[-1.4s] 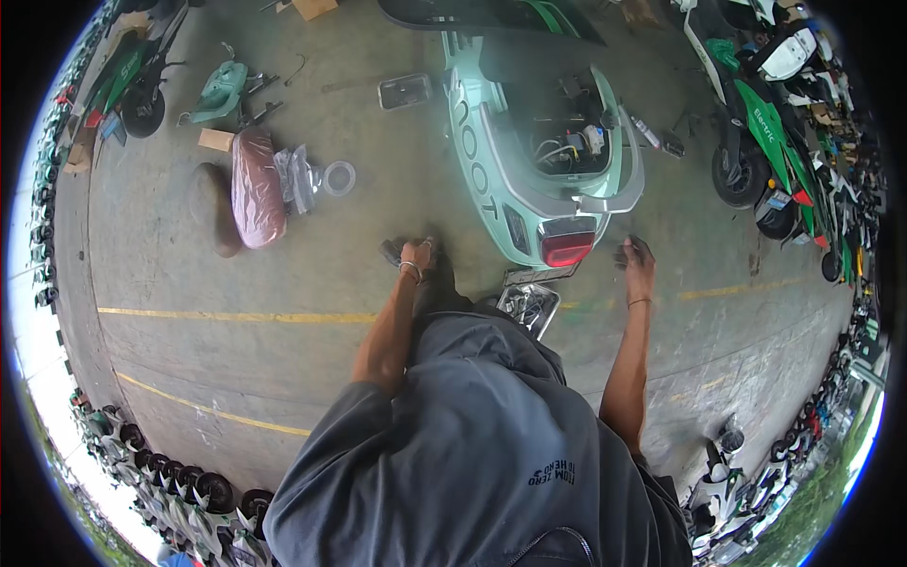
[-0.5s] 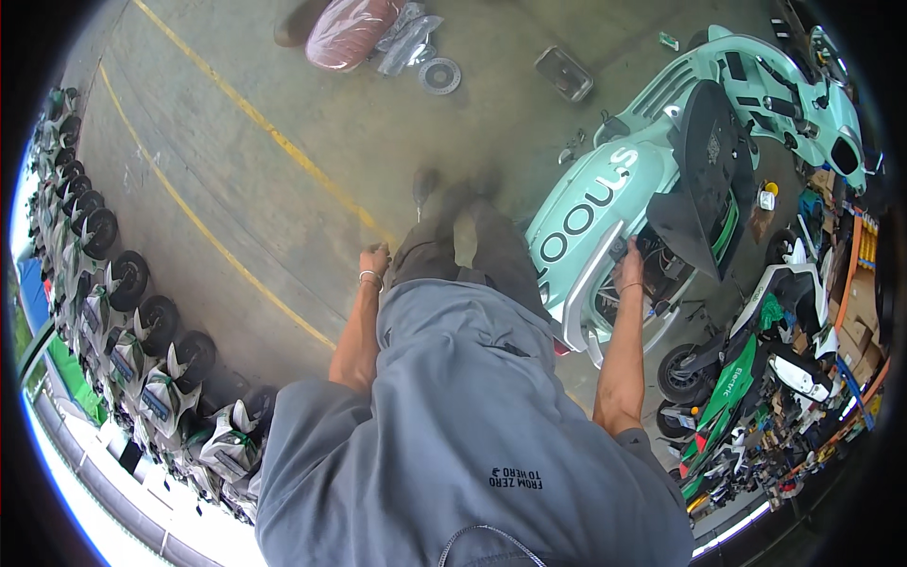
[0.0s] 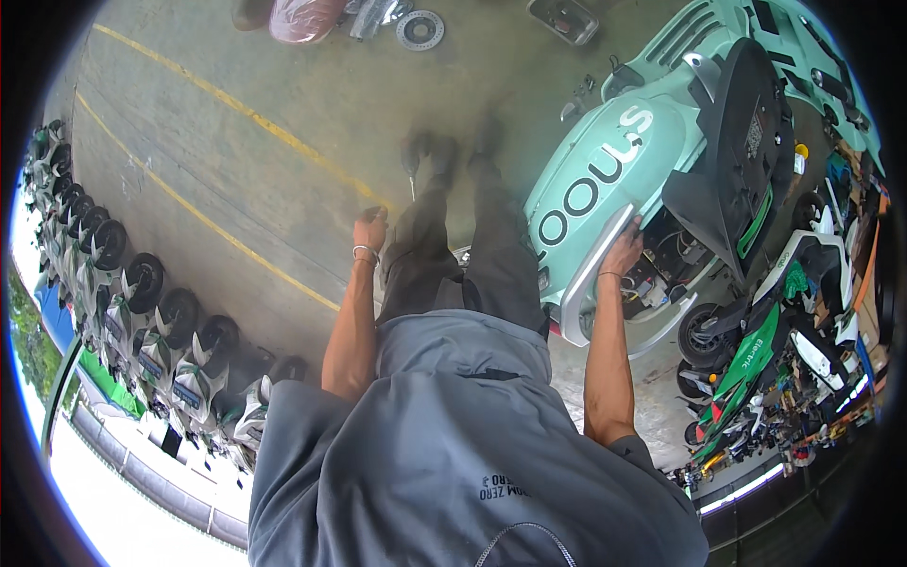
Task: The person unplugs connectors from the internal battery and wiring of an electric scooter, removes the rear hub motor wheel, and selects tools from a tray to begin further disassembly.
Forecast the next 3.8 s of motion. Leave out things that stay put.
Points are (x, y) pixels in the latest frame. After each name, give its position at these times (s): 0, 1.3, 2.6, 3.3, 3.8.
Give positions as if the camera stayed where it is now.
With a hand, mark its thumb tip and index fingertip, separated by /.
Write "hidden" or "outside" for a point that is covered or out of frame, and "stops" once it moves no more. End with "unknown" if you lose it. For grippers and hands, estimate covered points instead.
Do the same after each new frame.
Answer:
black cordless impact wrench: (421, 150) (394, 116) (401, 87) stops
left hand: (384, 208)/(380, 208) (404, 134)/(397, 140) (565, 159)/(570, 154) (589, 176)/(595, 170) (582, 145)/(577, 153)
right hand: (638, 218)/(631, 223) (672, 280)/(694, 277) (643, 273)/(664, 267) (638, 262)/(662, 262) (640, 278)/(660, 272)

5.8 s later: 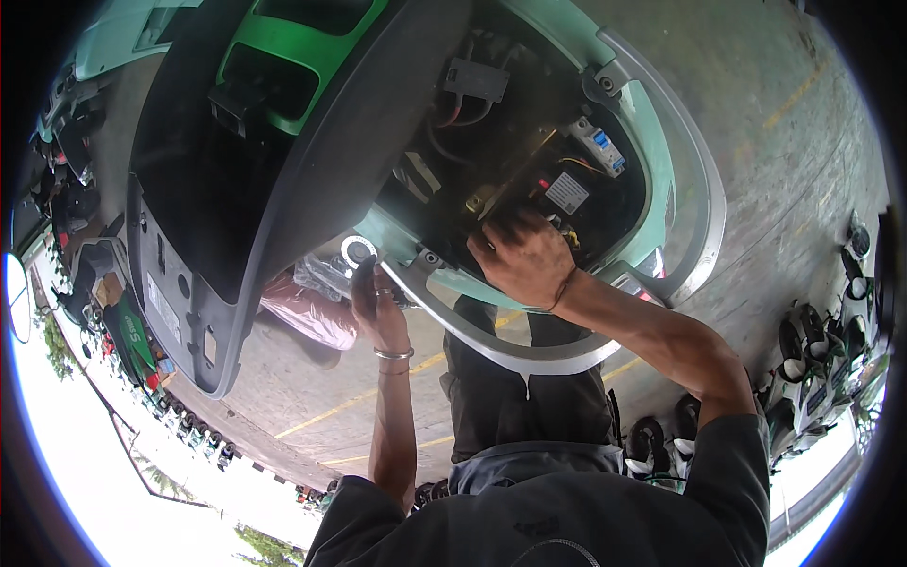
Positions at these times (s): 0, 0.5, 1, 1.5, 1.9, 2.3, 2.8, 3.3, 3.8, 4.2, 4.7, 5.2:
orange motor cable with white wire ends: (563, 161) (563, 161) (563, 161) (563, 161) (562, 164) (549, 185) (571, 172) (546, 184) (548, 182) (574, 182) (599, 184) (557, 194)
left hand: (379, 270)/(374, 261) (397, 275)/(405, 266) (406, 319)/(414, 310) (395, 331)/(401, 320) (427, 278)/(410, 266) (441, 287)/(434, 271) (498, 269)/(488, 239) (505, 241)/(485, 195) (509, 236)/(479, 219) (507, 238)/(481, 218) stops
right hand: (489, 253)/(483, 240) (469, 243)/(460, 228) (465, 170)/(468, 165) (447, 167)/(454, 153) (439, 181)/(452, 165) (445, 194)/(443, 181) (573, 208)/(563, 187) (576, 225)/(588, 223) (572, 232)/(590, 250) (593, 237)/(581, 215) (588, 233)/(586, 226) (574, 230)/(582, 251)

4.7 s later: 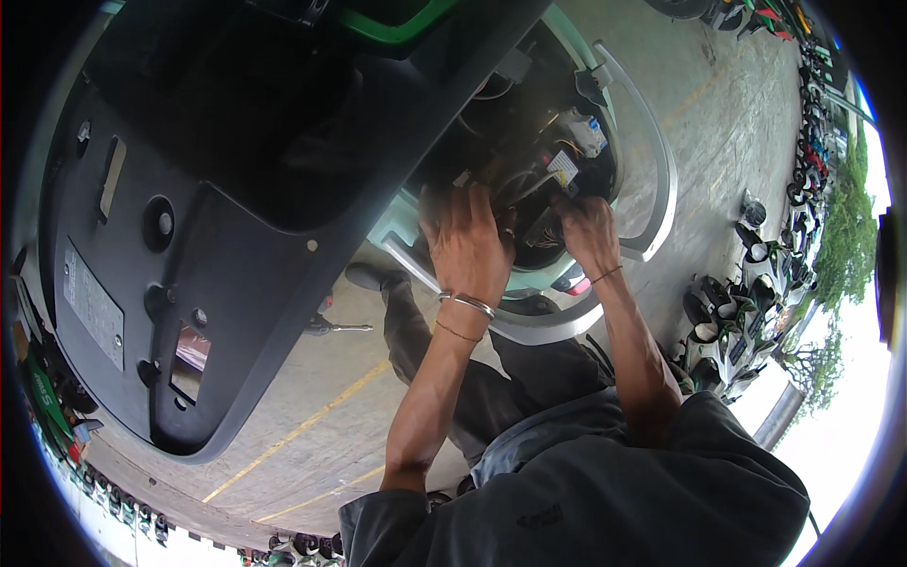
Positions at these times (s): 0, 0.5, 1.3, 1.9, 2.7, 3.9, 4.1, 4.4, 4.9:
orange motor cable with white wire ends: (522, 184) (520, 180) (502, 193) (499, 196) (512, 194) (514, 196) (527, 188) (531, 182) (516, 182)
left hand: (505, 217)/(486, 192) (508, 219)/(491, 195) (516, 244)/(526, 223) (529, 244)/(532, 210) (542, 247)/(539, 213) (369, 240)/(352, 223) (370, 237)/(354, 217) (360, 232)/(346, 217) (419, 212)/(418, 194)
right hand: (561, 212)/(556, 207) (556, 207)/(559, 228) (551, 210)/(550, 230) (550, 215)/(551, 230) (545, 221)/(548, 246) (400, 186)/(388, 177) (404, 179)/(391, 177) (394, 163)/(385, 157) (506, 175)/(488, 148)

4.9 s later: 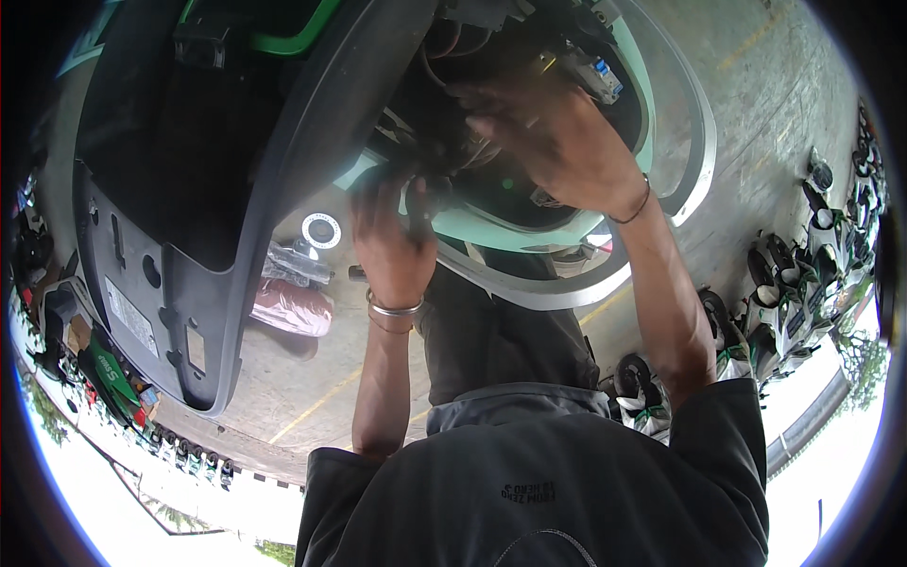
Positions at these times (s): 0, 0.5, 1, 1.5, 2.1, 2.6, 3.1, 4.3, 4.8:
orange motor cable with white wire ends: (522, 137) (498, 141) (485, 153) (491, 152) (537, 129) (531, 146) hidden hidden hidden
left hand: (409, 180)/(406, 162) (424, 145)/(411, 120) (416, 147)/(397, 128) (429, 137)/(398, 105) (412, 160)/(416, 107) (408, 189)/(387, 169) (424, 198)/(378, 165) (453, 170)/(390, 147) (459, 170)/(397, 146)
right hand: (484, 138)/(463, 111) (547, 214)/(538, 191) (506, 249)/(525, 218) (499, 239)/(515, 222) (431, 147)/(431, 133) (420, 147)/(425, 142) (415, 134)/(412, 119) (468, 63)/(463, 48) (509, 83)/(499, 69)

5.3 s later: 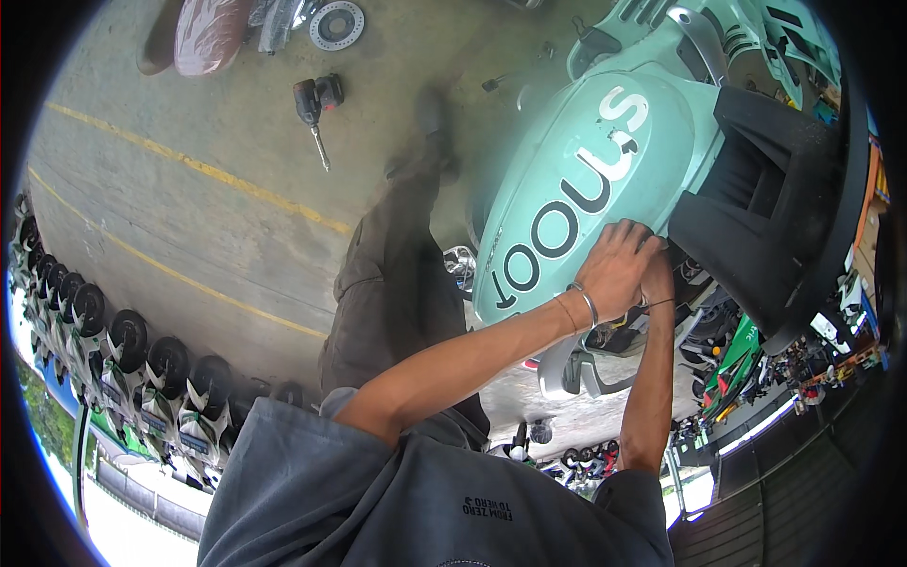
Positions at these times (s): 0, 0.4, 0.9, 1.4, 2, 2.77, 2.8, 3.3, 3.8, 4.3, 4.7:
left hand: (631, 282)/(656, 243) (632, 284)/(656, 247) (626, 274)/(654, 245) (633, 278)/(660, 244) (638, 277)/(659, 243) (627, 277)/(657, 248) (625, 274)/(656, 247) (623, 259)/(648, 242) (620, 267)/(649, 246) stops
right hand: (623, 253)/(628, 240) (631, 245)/(634, 232) (648, 223)/(643, 212) (627, 227)/(633, 222) (628, 233)/(634, 225) (619, 231)/(626, 217) (617, 228)/(623, 214) (624, 238)/(629, 221) unknown

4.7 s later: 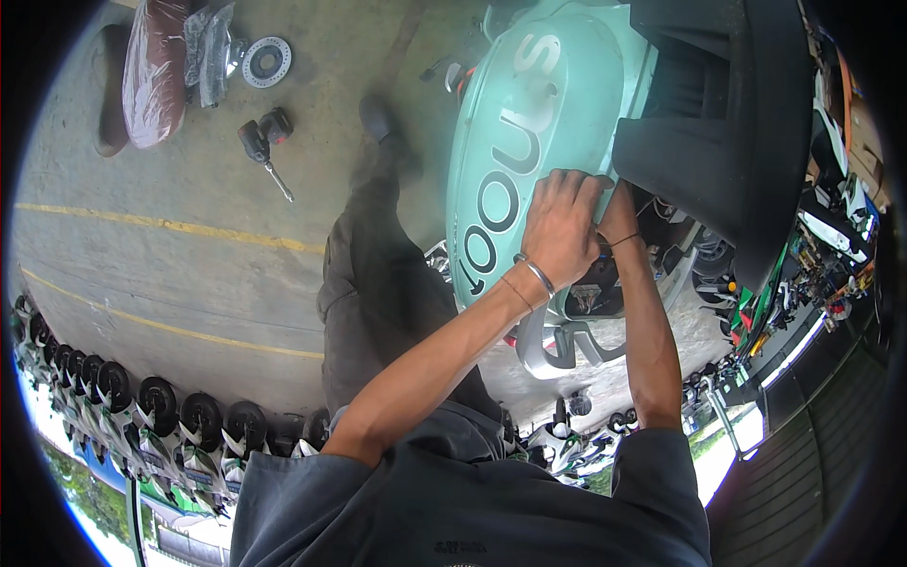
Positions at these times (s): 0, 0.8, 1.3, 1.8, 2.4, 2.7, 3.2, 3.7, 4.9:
orange motor cable with white wire ends: hidden hidden hidden hidden hidden (486, 83) (456, 97) (377, 152) (347, 246)
left hand: (583, 225)/(604, 186) (595, 232)/(610, 189) (599, 236)/(611, 197) (545, 159)/(537, 137) (492, 71)/(505, 63) (477, 91)/(481, 84) (446, 118)/(442, 108) (357, 180)/(362, 195) (367, 260)/(359, 285)

